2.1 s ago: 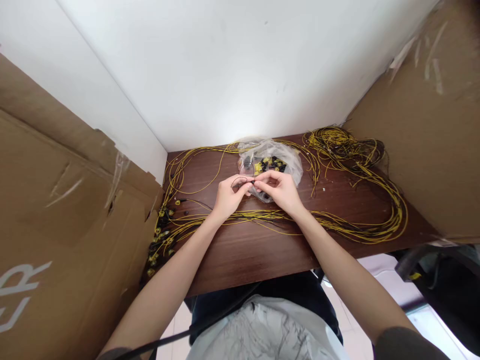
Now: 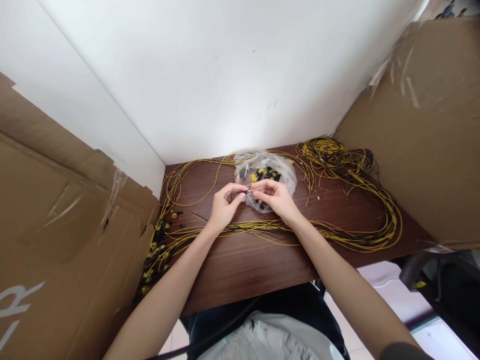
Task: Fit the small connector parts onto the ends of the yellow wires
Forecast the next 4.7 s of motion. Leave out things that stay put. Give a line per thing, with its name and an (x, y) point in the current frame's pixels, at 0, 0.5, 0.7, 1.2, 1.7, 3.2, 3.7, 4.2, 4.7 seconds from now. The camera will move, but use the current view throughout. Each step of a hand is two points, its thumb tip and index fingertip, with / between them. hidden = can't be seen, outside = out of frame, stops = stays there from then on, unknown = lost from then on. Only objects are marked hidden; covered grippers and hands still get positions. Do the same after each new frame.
right hand: (252, 194)/(251, 189) (244, 199)/(245, 196) (245, 198)/(248, 198) (249, 195)/(248, 195) (249, 194)/(248, 194) (253, 195)/(252, 199) stops

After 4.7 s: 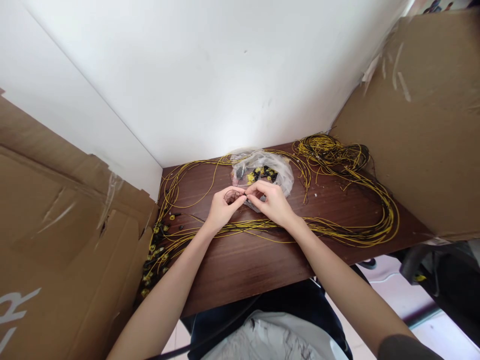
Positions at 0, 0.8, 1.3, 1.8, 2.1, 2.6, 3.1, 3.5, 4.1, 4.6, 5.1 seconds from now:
small yellow connector insert: hidden hidden hidden hidden (257, 181) (250, 186) (247, 191) stops
right hand: (249, 195)/(246, 198) (271, 185)/(263, 181) (270, 187)/(264, 185) (267, 187)/(263, 187) (260, 184)/(256, 182) (250, 191)/(249, 188) (247, 194)/(246, 191) stops

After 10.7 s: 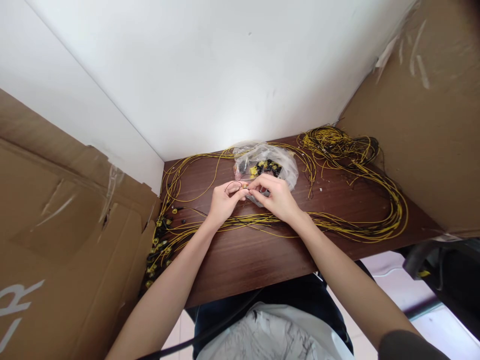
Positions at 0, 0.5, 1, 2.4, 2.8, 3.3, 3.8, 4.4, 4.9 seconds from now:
left hand: (249, 191)/(249, 187) (248, 190)/(247, 186) (245, 189)/(246, 178) (242, 186)/(238, 184) (245, 188)/(240, 185) (246, 189)/(241, 187) (246, 189)/(242, 188) (245, 185)/(241, 182) (245, 185)/(241, 182)
right hand: (252, 190)/(249, 193) (251, 190)/(248, 193) (245, 181)/(245, 181) (244, 186)/(245, 188) (247, 186)/(247, 190) (247, 186)/(247, 191) (246, 188)/(246, 191) (280, 157)/(269, 164) (278, 158)/(272, 174)

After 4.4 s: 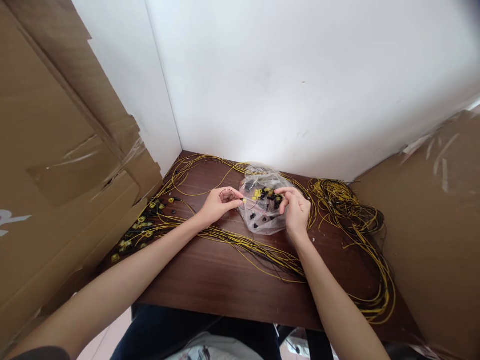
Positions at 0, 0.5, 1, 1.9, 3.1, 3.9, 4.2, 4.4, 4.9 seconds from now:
black and yellow connector cap: hidden hidden (261, 198) (249, 203) stops
left hand: (246, 204)/(243, 200) (246, 203)/(243, 199) (246, 204)/(245, 199) (247, 206)/(247, 201) (248, 208)/(247, 203) (248, 212)/(246, 207) stops
right hand: (289, 192)/(276, 194) (286, 192)/(275, 204) (263, 200)/(260, 199) (254, 206)/(250, 206) (254, 206)/(254, 204) (255, 207)/(251, 210) stops

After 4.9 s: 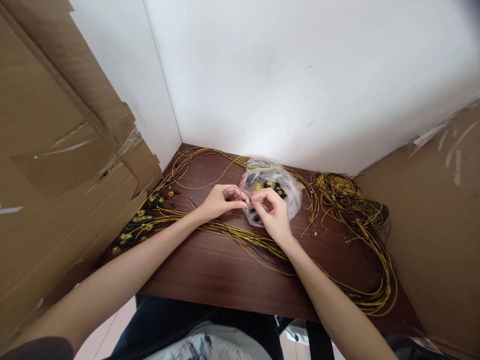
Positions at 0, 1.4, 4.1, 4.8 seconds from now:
thin yellow and black wire: (233, 195) (235, 198) (226, 217) (224, 210)
black and yellow connector cap: (249, 200) (249, 202) (173, 207) hidden
left hand: (249, 206)/(247, 201) (250, 209)/(253, 196) (176, 210)/(179, 205) (169, 205)/(179, 195)

